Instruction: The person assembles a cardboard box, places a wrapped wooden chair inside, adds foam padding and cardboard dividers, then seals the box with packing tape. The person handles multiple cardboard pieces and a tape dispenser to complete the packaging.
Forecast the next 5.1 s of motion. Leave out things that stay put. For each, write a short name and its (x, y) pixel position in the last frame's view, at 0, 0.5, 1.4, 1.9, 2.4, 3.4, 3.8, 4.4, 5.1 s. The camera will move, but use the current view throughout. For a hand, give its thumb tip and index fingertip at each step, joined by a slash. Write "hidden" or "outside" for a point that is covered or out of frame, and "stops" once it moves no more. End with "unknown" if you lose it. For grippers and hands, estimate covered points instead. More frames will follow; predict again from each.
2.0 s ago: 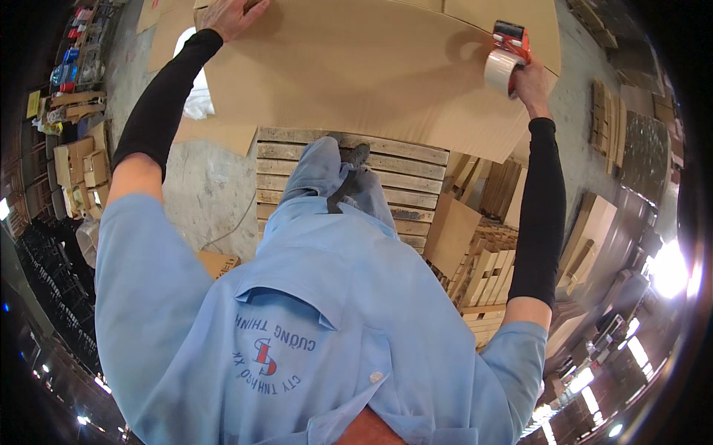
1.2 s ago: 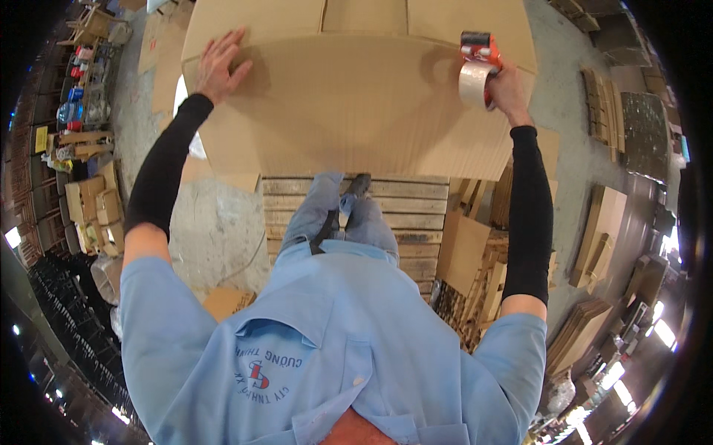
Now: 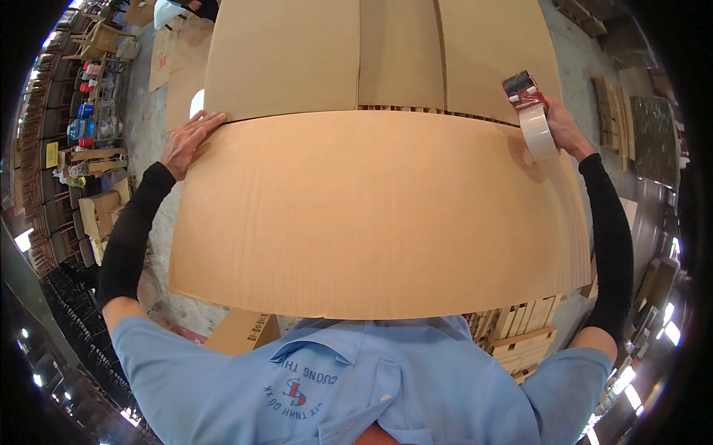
large brown cardboard box: (379, 122) (376, 81) (374, 80) (371, 25) outside (381, 17) (379, 20) (383, 14) outside
orange tape dispenser: (531, 115) (534, 105) (526, 92) hidden (602, 38) (462, 39) stops
left hand: (211, 144)/(216, 128) (216, 149)/(223, 128) (183, 153)/(218, 153) (221, 134)/(204, 131) (303, 50)/(268, 39) (236, 35)/(214, 54) (234, 33)/(217, 41) outside outside

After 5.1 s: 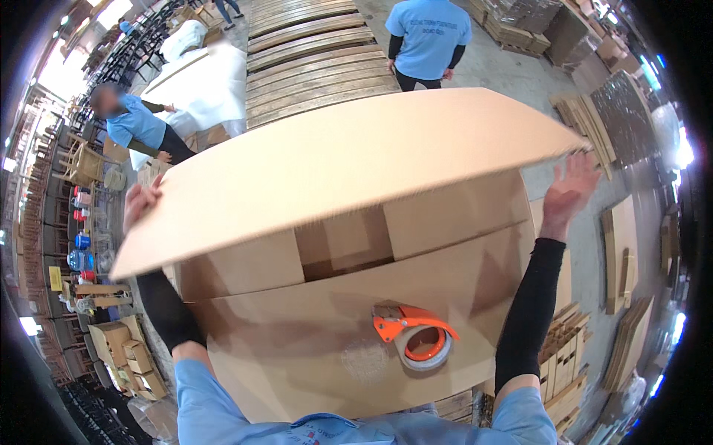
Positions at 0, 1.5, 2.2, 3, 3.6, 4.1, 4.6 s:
large brown cardboard box: (351, 256) (353, 253) (348, 251) (375, 254) (371, 266) (340, 267) (366, 264)
left hand: (145, 200)/(145, 186) (166, 270)/(151, 264) (311, 231)/(288, 216) (297, 123)/(273, 114) (290, 126)/(271, 118) (327, 125)/(310, 123) (273, 164)/(257, 155)
right hand: (599, 169)/(585, 149) (473, 185)/(501, 162) (469, 186)/(499, 161) (507, 210)/(513, 191) (536, 179)/(523, 167) (492, 177)/(512, 157) (327, 210)/(335, 168)

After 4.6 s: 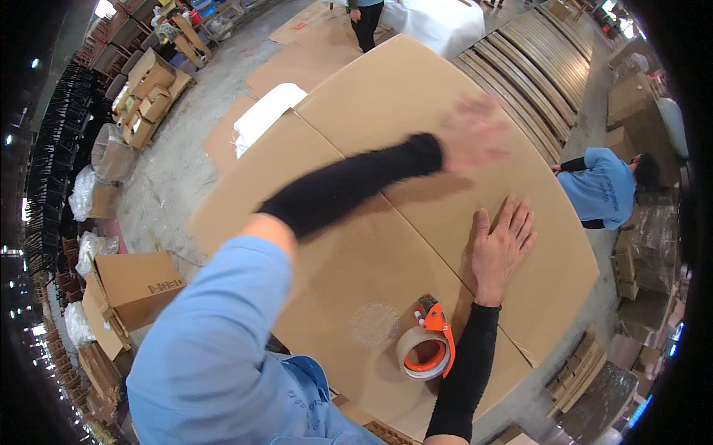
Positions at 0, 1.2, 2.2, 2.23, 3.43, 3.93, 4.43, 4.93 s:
orange tape dispenser: (427, 343) (427, 343) (438, 351) (450, 351) (495, 248) (384, 344) (312, 395) (300, 397)
left hand: (496, 144)/(492, 124) (346, 111)/(335, 79) (514, 155)/(511, 149) (513, 155)/(510, 150) (524, 202)/(529, 185) (492, 251)/(495, 220) (352, 369)/(368, 342) (335, 359)/(351, 342)
right hand: (482, 212)/(514, 199) (469, 209)/(506, 197) (434, 358)/(456, 337) (442, 356)/(463, 334) (502, 239)/(503, 223) (385, 351)/(397, 340) (293, 398)/(311, 389) (288, 384)/(299, 381)

